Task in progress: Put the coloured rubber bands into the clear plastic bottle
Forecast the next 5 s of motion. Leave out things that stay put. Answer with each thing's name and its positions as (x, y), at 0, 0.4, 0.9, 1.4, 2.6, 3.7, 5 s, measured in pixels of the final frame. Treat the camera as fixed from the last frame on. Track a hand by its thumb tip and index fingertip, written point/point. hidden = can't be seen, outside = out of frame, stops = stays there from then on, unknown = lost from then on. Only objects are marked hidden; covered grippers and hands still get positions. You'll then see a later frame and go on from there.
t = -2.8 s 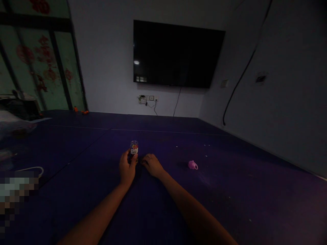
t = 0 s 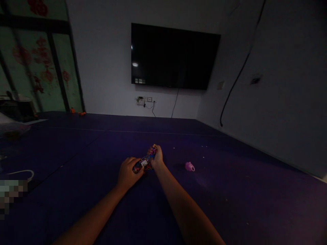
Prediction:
bunch of coloured rubber bands: (153, 153) (154, 153) (152, 152) (151, 154) (148, 154) (145, 156) (148, 158)

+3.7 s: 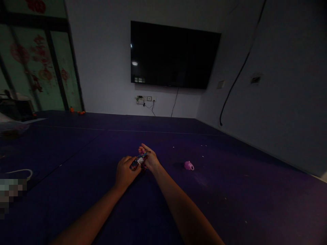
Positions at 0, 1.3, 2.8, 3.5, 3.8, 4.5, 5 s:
small clear plastic bottle: (138, 161) (141, 163) (138, 161) (140, 164) (138, 161) (138, 160) (133, 153)
bunch of coloured rubber bands: (145, 155) (147, 157) (144, 156) (147, 159) (146, 161) (144, 166) (144, 166)
left hand: (138, 164)/(139, 159) (140, 167)/(141, 160) (137, 164)/(138, 159) (139, 166)/(141, 159) (139, 164)/(139, 157) (138, 163)/(139, 157) (134, 158)/(132, 152)
right hand: (142, 152)/(143, 145) (154, 145)/(149, 154) (142, 149)/(143, 144) (143, 160)/(138, 149) (142, 156)/(139, 146) (149, 146)/(148, 144) (145, 146)/(142, 148)

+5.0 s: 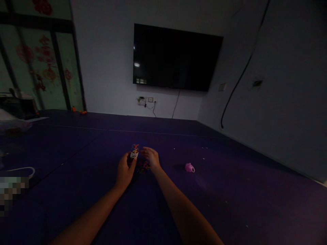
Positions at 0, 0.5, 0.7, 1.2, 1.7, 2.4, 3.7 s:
small clear plastic bottle: (134, 154) (134, 155) (135, 156) (134, 154) (129, 152) (129, 153) (139, 158)
bunch of coloured rubber bands: (145, 166) (145, 166) (145, 166) (145, 166) (140, 167) (141, 168) (152, 157)
right hand: (146, 147)/(143, 148) (144, 148)/(137, 151) (145, 146)/(137, 147) (157, 141)/(147, 149) (140, 154)/(137, 161) (132, 176)/(137, 159) (153, 147)/(155, 153)

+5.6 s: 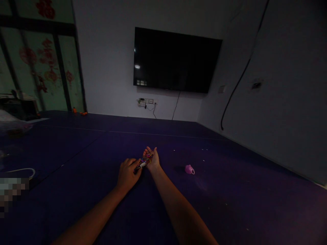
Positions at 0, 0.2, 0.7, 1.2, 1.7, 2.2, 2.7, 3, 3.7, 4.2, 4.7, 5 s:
small clear plastic bottle: (142, 165) (141, 165) (141, 166) (140, 165) (139, 164) (139, 164) (138, 162) (138, 160) (137, 159) (133, 158) stops
bunch of coloured rubber bands: (149, 158) (148, 158) (147, 159) (145, 158) (143, 158) (142, 157) (143, 155) (141, 155) (140, 153) stops
left hand: (140, 168)/(141, 161) (140, 168)/(142, 161) (140, 168)/(142, 161) (139, 167)/(141, 159) (139, 166)/(140, 159) (138, 165)/(140, 159) (138, 164)/(139, 158) (138, 163)/(139, 157) (138, 162)/(137, 156) (135, 161)/(135, 156) stops
right hand: (154, 147)/(148, 148) (155, 147)/(148, 150) (153, 144)/(148, 151) (149, 144)/(146, 144) (142, 148)/(142, 146) (142, 146)/(138, 152) (143, 144)/(141, 143) (140, 148)/(142, 139) (141, 144)/(138, 151) (135, 152)/(134, 148) (133, 153)/(134, 148) (137, 149)/(134, 148)

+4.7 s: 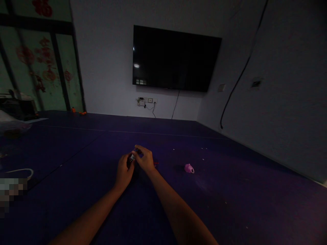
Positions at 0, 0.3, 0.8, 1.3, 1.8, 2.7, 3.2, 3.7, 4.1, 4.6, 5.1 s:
small clear plastic bottle: (132, 158) (133, 157) (136, 159) (138, 165) (136, 160) (132, 155) stops
bunch of coloured rubber bands: (135, 152) (137, 153) (139, 156) (150, 165) (150, 165) (141, 161) (143, 161) (143, 160) (150, 159) (152, 161) (151, 165)
left hand: (134, 160)/(134, 155) (134, 160)/(133, 154) (136, 161)/(134, 155) (142, 167)/(142, 158) (139, 162)/(137, 155) (134, 158)/(131, 153) (135, 159)/(132, 153) stops
right hand: (132, 153)/(133, 147) (136, 149)/(133, 147) (136, 153)/(134, 145) (140, 163)/(137, 161) (138, 156)/(134, 149) (135, 161)/(137, 154) (137, 163)/(142, 159) (143, 159)/(144, 161) (150, 152)/(152, 158) (152, 150)/(150, 157) (157, 154)/(152, 155)

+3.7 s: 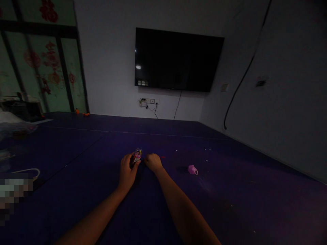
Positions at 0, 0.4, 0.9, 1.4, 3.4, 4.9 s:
small clear plastic bottle: (136, 157) (137, 158) (137, 157) (137, 157) (144, 165) (144, 163)
bunch of coloured rubber bands: (146, 161) (154, 161) (155, 163) (154, 167) hidden (148, 159)
left hand: (139, 160)/(136, 155) (139, 161)/(136, 155) (140, 161)/(137, 155) (140, 161)/(137, 155) (142, 169)/(145, 161) (143, 168)/(144, 161)
right hand: (146, 160)/(147, 162) (153, 153)/(155, 159) (155, 152)/(153, 158) (160, 155)/(155, 156) unknown

